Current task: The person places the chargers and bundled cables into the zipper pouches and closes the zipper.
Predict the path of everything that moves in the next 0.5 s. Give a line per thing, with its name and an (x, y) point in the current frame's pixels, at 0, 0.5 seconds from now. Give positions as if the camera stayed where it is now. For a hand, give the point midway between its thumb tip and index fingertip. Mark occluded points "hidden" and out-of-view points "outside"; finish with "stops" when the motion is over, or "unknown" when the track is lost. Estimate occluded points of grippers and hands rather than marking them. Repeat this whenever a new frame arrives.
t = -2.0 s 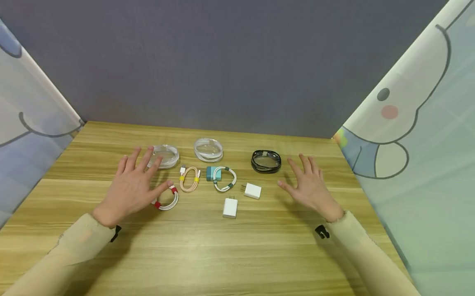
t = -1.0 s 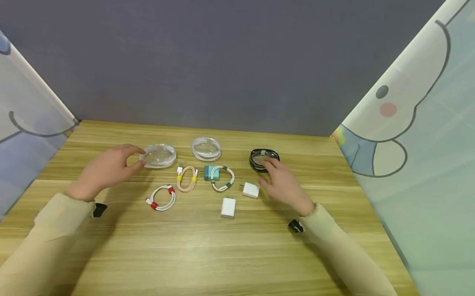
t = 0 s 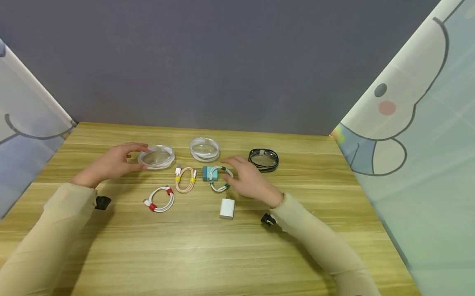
right hand: (219, 170) (205, 173)

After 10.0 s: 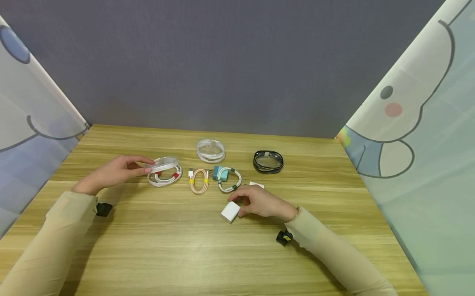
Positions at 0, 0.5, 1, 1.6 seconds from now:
white wall charger: (230, 211) (229, 208) (225, 204) (199, 179)
right hand: (231, 212) (231, 210) (226, 203) (200, 180)

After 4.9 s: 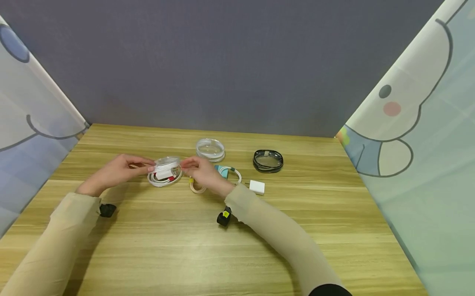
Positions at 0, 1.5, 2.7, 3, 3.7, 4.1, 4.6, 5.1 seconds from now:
clear oval pouch with white zipper: (165, 171) (168, 178) (206, 211) (207, 212) (207, 212) stops
coiled white cable with red ties: (165, 177) (168, 181) (206, 215) (207, 215) (207, 216) (209, 213) hidden hidden
white wall charger: (164, 172) (167, 178) (203, 211) (204, 213) (205, 212) (207, 210) stops
left hand: (148, 168) (159, 182) (196, 216) (198, 218) (198, 218) (202, 217) (202, 220) (202, 221)
right hand: (176, 168) (211, 183) (215, 200) (216, 204) (219, 207) (219, 200) (223, 201) (225, 203)

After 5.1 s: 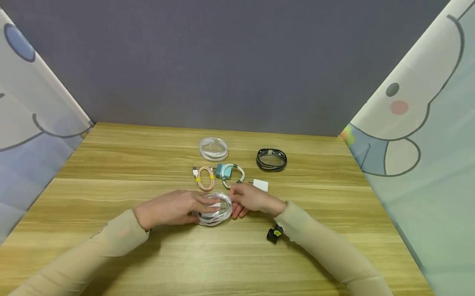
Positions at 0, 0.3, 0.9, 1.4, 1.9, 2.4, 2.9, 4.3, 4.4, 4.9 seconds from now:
clear oval pouch with white zipper: (213, 209) (214, 210) (215, 209) (218, 209) (222, 211) (221, 212) (222, 212) (221, 209) stops
white wall charger: (213, 208) (214, 209) (214, 208) (217, 210) (222, 212) (221, 213) (221, 212) (222, 210) stops
left hand: (206, 220) (206, 221) (208, 218) (212, 218) (219, 223) (218, 224) (218, 223) (219, 219) (218, 216) (218, 210)
right hand: (228, 203) (231, 207) (233, 211) (233, 201) (232, 198) (237, 201) (239, 207) (238, 214) (238, 210) (238, 202)

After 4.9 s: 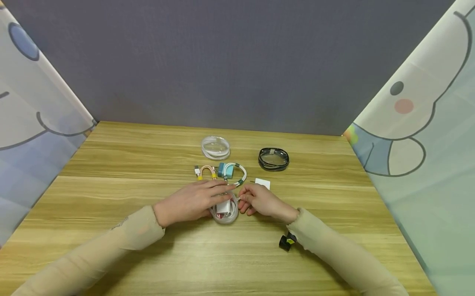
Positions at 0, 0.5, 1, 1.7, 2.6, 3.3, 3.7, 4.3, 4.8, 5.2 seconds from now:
clear oval pouch with white zipper: (224, 206) (225, 207) (225, 207) (224, 207) (226, 205) (227, 205) (226, 205) (225, 204) (222, 205) (211, 206)
white wall charger: (223, 206) (224, 206) (224, 206) (224, 206) (228, 204) (228, 202) (227, 201) (227, 202) (223, 202) (211, 204)
left hand: (219, 210) (221, 210) (220, 210) (221, 210) (218, 209) (221, 216) (222, 217) (222, 216) (219, 216) (205, 218)
right hand: (239, 202) (240, 203) (242, 210) (239, 222) (241, 199) (246, 200) (247, 209) (241, 217) (243, 214) (245, 210)

